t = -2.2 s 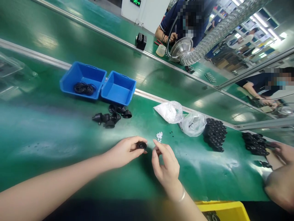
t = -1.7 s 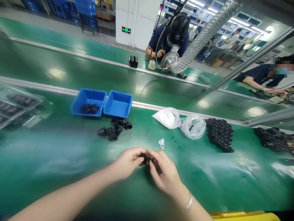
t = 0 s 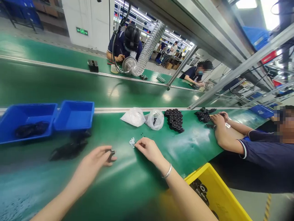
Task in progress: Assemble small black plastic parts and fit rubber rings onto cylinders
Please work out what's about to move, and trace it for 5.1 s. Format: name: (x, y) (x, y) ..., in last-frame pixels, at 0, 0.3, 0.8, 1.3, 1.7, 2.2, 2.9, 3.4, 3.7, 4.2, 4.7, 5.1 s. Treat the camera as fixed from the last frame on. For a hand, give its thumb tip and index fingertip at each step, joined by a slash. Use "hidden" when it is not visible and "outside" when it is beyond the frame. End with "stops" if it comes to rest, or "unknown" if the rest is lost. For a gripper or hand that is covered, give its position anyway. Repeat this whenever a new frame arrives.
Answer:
black plastic cylindrical housing: (111, 155) (109, 157) (108, 157) (109, 160) (111, 161) (112, 160) (113, 160) (112, 160) (112, 160) (113, 160) (113, 160) (115, 167)
tiny white plastic insert: hidden hidden hidden (124, 152) (112, 161) (112, 160) (113, 159) hidden hidden hidden hidden hidden
left hand: (111, 151)/(113, 149) (107, 150)/(114, 150) (107, 151)/(115, 150) (116, 162)/(117, 154) (113, 167)/(118, 155) (112, 168)/(117, 152) (116, 164)/(118, 153) (115, 165)/(118, 155) (114, 165)/(118, 155) (112, 165)/(117, 153) (113, 160)/(118, 154) (114, 165)/(119, 154)
right hand: (136, 145)/(137, 147) (135, 143)/(136, 146) (136, 145)/(134, 146) (127, 152)/(126, 156) (116, 161)/(113, 164) (116, 163)/(112, 165) (144, 136)/(145, 138) (115, 159)/(114, 161) (114, 159)/(112, 160) (118, 168)/(108, 159) (124, 161)/(120, 148) (113, 174)/(108, 164)

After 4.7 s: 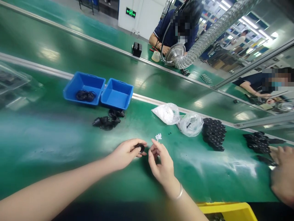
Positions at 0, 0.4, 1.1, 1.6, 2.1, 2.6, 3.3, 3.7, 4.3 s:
black plastic cylindrical housing: (140, 148) (140, 154) (222, 149) stops
black plastic cylindrical housing: hidden hidden hidden hidden (139, 148) (137, 150) (132, 144) (138, 144) (141, 148)
tiny white plastic insert: hidden hidden hidden hidden hidden hidden (168, 137) (156, 139) (141, 149)
right hand: (152, 154)/(153, 141) (140, 161)/(138, 150) (229, 163)/(239, 158) (184, 134)/(181, 132) (169, 139)/(167, 141) (166, 140)/(166, 143) (171, 136)/(169, 139) (161, 139)/(159, 143) (144, 155)/(140, 152)

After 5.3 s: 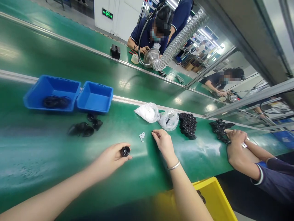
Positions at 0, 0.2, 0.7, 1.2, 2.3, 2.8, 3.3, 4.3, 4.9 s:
black plastic cylindrical housing: (125, 151) (125, 151) (123, 151) (124, 150) (126, 157) (196, 149) (197, 139) (193, 137) (193, 137)
left hand: (130, 158)/(131, 148) (128, 158)/(131, 148) (127, 157)/(131, 151) (124, 157)/(130, 147) (125, 158)/(133, 149) (106, 131)/(106, 120) unknown
right hand: (154, 133)/(153, 133) (153, 132)/(152, 134) (127, 152)/(125, 153) (129, 159)/(122, 150) (127, 165)/(123, 152) (189, 148)/(191, 147) (194, 145)/(196, 141) (147, 143)/(145, 144) (147, 144)/(144, 144)

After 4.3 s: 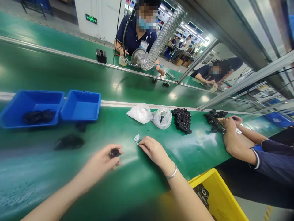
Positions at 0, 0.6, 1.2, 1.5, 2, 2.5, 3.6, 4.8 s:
tiny white plastic insert: hidden hidden (138, 142) (118, 157) (115, 155) hidden (116, 155) hidden
left hand: (122, 155)/(121, 148) (112, 147)/(122, 149) (117, 152)/(119, 145) (119, 160)/(122, 151) (118, 161)/(122, 149) (117, 161)/(121, 146) (120, 160)/(123, 148) (116, 160)/(121, 147)
right hand: (141, 145)/(139, 146) (141, 146)/(139, 147) (140, 142)/(139, 145) (123, 157)/(121, 160) (120, 156)/(116, 159) (117, 155)/(117, 160) (124, 151)/(123, 153) (122, 164)/(112, 154)

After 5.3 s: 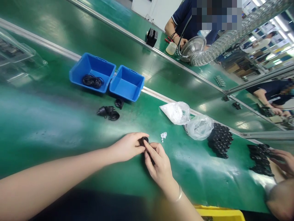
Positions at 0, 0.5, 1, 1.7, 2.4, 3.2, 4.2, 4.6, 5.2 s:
black plastic cylindrical housing: (143, 142) (143, 142) (143, 141) (147, 145) (186, 164) hidden hidden hidden hidden
left hand: (146, 148)/(150, 138) (146, 149)/(150, 138) (145, 148)/(150, 138) (152, 146)/(155, 144) (152, 159)/(154, 146) (159, 163)/(161, 158) (141, 136)/(145, 128) (148, 143)/(151, 136) (139, 140)/(145, 135)
right hand: (148, 155)/(145, 141) (148, 154)/(146, 140) (148, 155)/(144, 141) (157, 150)/(158, 139) (183, 170)/(185, 161) unknown

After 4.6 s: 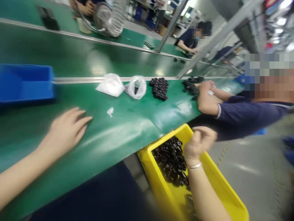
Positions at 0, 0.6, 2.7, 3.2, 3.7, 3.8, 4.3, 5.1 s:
small bunch of black plastic housings: hidden hidden hidden (77, 126) (67, 126) (67, 126) (67, 126) (80, 122)
handful of black plastic housings: hidden hidden (162, 149) (167, 151) (141, 134) (123, 122) (65, 109) (80, 106)
left hand: (87, 126)/(92, 118) (85, 129)/(91, 121) (81, 129)/(91, 125) (78, 127)/(81, 111) (23, 105)/(24, 101) (22, 106)/(24, 103) (62, 128)/(40, 95) (72, 130)/(70, 105)
right hand: (187, 136)/(189, 131) (158, 150)/(161, 141) (152, 152)/(155, 144) (160, 147)/(159, 145) unknown

